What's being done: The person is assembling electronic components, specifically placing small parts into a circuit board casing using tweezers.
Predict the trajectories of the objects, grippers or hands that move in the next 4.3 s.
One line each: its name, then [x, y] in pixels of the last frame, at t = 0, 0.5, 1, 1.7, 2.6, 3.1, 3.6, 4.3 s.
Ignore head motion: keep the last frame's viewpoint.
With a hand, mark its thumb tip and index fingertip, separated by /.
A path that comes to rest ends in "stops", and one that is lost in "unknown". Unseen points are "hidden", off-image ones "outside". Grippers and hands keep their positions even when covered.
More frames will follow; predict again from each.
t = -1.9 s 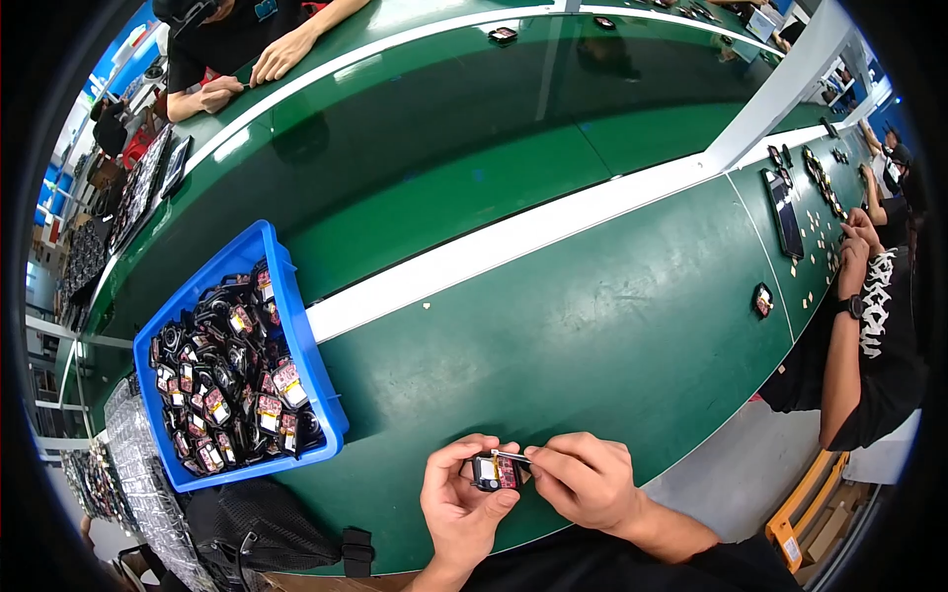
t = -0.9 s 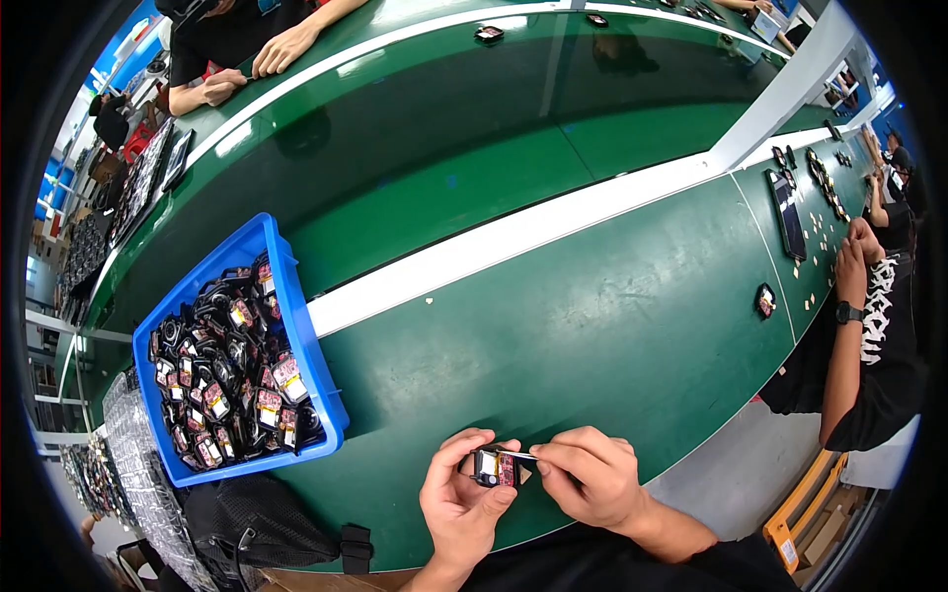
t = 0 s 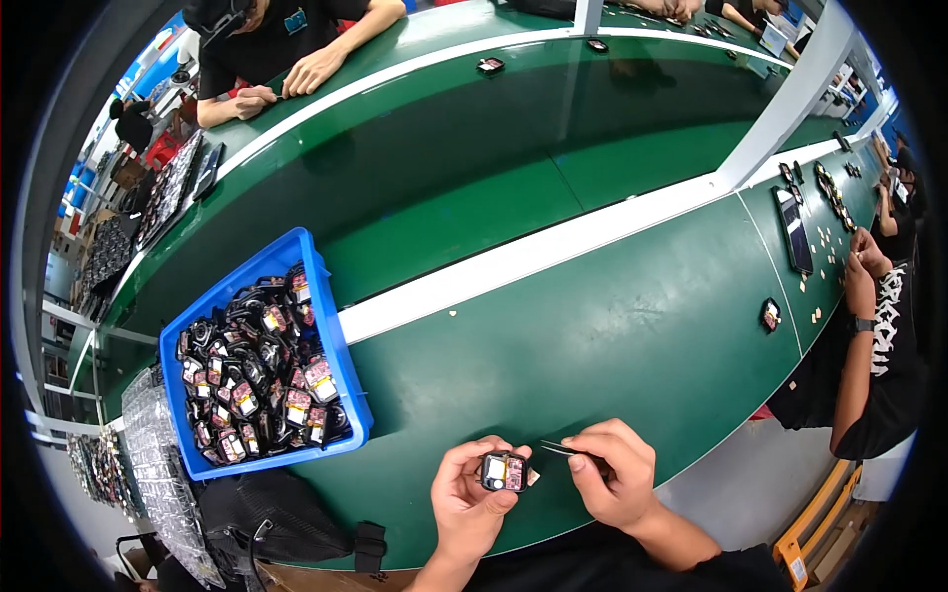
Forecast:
black watch casing with red circuit board: [504, 472] [313, 466] hidden hidden hidden hidden hidden hidden
black watch casing with red circuit board: [770, 314] [770, 314] [739, 326] [536, 473] [534, 467] [531, 470] [529, 465] [394, 464]
silver tweezers: [567, 450] [693, 374] [739, 348] [584, 480] [554, 462] [551, 463] [548, 457] hidden
left hand: [512, 496]/[488, 443] [332, 473]/[281, 448] [356, 456]/[313, 441] [540, 493]/[521, 444] [526, 487]/[510, 442] [519, 487]/[507, 441] [519, 480]/[508, 435] [402, 483]/[358, 449]
right hand: [571, 454]/[571, 442] [687, 376]/[699, 361] [727, 340]/[742, 335] [551, 502]/[574, 447] [564, 470]/[567, 456] [565, 469]/[564, 456] [562, 465]/[561, 453] [717, 371]/[724, 345]

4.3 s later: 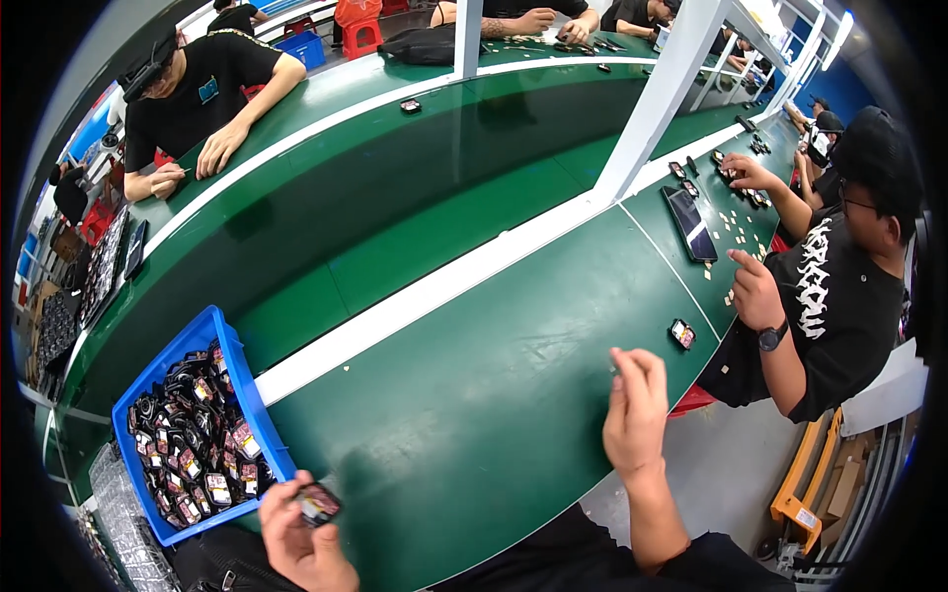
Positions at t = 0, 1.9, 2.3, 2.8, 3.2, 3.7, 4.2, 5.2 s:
black watch casing with red circuit board: [681, 334] hidden [460, 501] [466, 495] [459, 498] [458, 500] [460, 500] [449, 493]
silver tweezers: hidden hidden outside [501, 493] [517, 436] [499, 418] [519, 420] [519, 420]
green-handled screwdriver: hidden hidden hidden [461, 462] [467, 467] [467, 467] [452, 473] [474, 483]
left hand: [328, 520]/[287, 494] [452, 519]/[448, 507] [459, 517]/[456, 503] [468, 514]/[461, 498] [460, 519]/[456, 498] [467, 522]/[457, 500] [468, 519]/[452, 495] [455, 511]/[450, 504]
right hand: [619, 379]/[619, 354] outside unknown

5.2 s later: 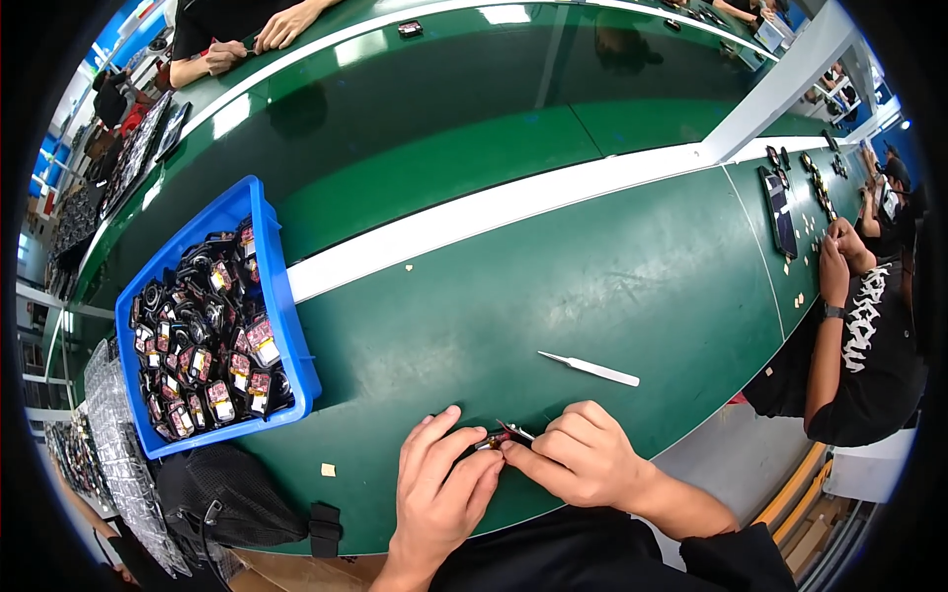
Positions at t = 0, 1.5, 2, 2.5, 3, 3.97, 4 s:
black watch casing with red circuit board: [493, 441] [510, 448] [522, 432] hidden hidden [509, 439] [509, 439]
left hand: [492, 463]/[492, 455] [497, 435]/[511, 413] [518, 448]/[517, 430] [511, 459]/[507, 447] [525, 462]/[516, 456] [522, 463]/[528, 454] [524, 464]/[532, 457]
right hand: [527, 455]/[514, 443] [538, 461]/[533, 454] [532, 447]/[536, 434] [532, 453]/[530, 442] [531, 461]/[532, 448] [540, 460]/[544, 457] [541, 462]/[546, 459]

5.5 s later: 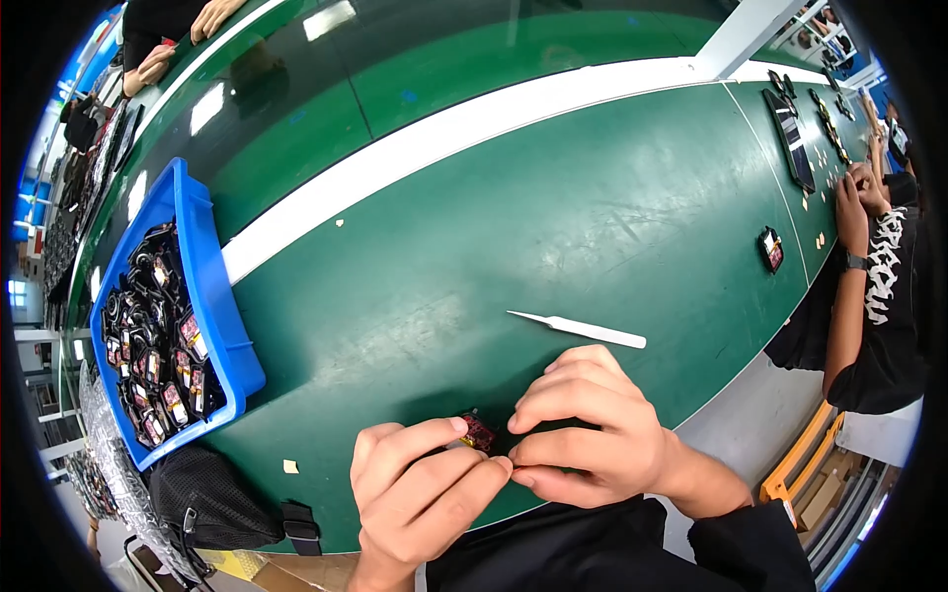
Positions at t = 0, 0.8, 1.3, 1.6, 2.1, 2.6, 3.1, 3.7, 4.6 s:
tiny green circuit board: hidden hidden [515, 472] [514, 478] [508, 471] [508, 469] [508, 476] [510, 493] hidden
left hand: [495, 461]/[499, 460] [516, 505]/[515, 501] [527, 494]/[486, 467] [519, 486]/[504, 469] [516, 480]/[497, 466] [508, 473]/[490, 469] [509, 481]/[494, 475] [528, 493]/[493, 485] [469, 467]/[452, 428]
right hand: [517, 461]/[528, 449] [543, 506]/[534, 504] [535, 487]/[532, 471] [529, 488]/[526, 471] [528, 486]/[525, 472] [529, 483]/[531, 471] [527, 491]/[529, 476] [522, 500]/[515, 485] [516, 450]/[513, 443]

